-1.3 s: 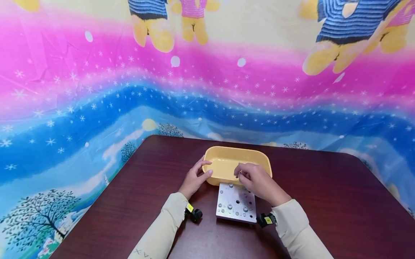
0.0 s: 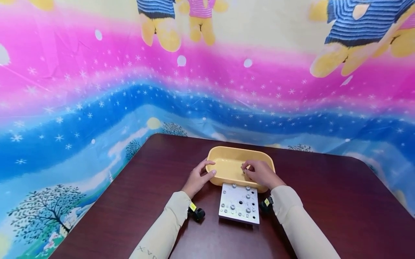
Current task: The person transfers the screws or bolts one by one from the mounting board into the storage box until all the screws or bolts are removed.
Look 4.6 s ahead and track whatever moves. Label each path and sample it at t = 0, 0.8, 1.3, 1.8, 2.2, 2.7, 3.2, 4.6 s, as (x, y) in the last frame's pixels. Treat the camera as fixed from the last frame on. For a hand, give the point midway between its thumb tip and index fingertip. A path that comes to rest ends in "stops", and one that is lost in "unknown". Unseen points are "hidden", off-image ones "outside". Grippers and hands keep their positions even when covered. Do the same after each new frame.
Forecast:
right hand: (245, 172) (245, 172) (245, 172) (251, 163) (250, 176) (250, 204) (245, 214) (243, 216)

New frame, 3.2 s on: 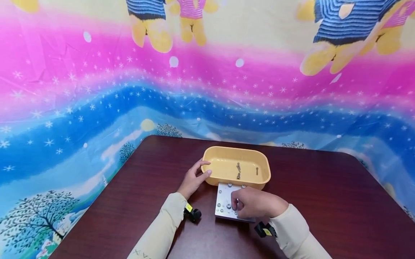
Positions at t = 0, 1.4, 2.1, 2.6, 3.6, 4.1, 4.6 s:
thin metal screw: (236, 211) hidden hidden hidden hidden (235, 205) (236, 200)
right hand: (240, 212) (238, 214) (238, 214) (238, 213) (239, 208) (239, 206) (240, 201)

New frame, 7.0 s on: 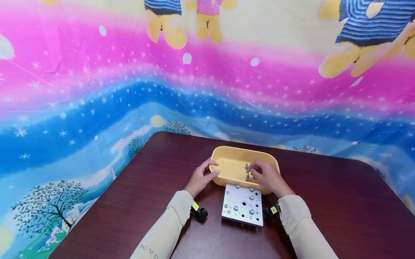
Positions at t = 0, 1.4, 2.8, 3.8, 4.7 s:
right hand: (253, 171) (253, 170) (252, 171) (239, 209) (232, 215)

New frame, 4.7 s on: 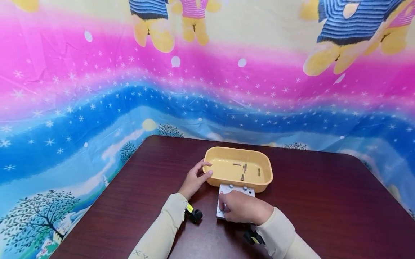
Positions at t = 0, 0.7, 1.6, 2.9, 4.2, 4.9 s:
thin metal screw: (223, 210) (223, 209) (222, 206) (243, 172) (247, 173) (245, 175)
right hand: (226, 214) (226, 213) (226, 209) (246, 171) (250, 174) (251, 170)

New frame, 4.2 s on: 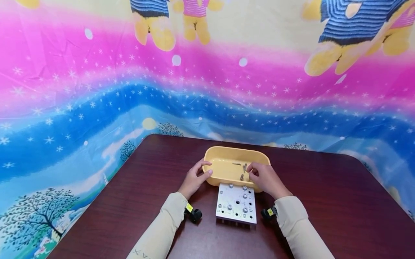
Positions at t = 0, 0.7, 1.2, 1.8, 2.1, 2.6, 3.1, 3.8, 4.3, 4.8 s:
right hand: (251, 174) (252, 170) (251, 169) (240, 176) (235, 191) (225, 204) stops

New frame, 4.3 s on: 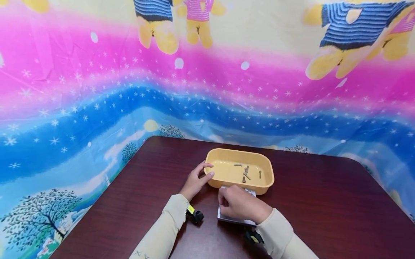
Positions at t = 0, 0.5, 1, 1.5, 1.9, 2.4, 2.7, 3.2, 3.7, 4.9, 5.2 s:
thin metal screw: (221, 206) (221, 205) (220, 203) (222, 201) (224, 198) (230, 187) (243, 175) (251, 172) stops
right hand: (224, 208) (224, 208) (223, 206) (223, 201) (226, 198) (232, 187) (246, 174) (253, 171) stops

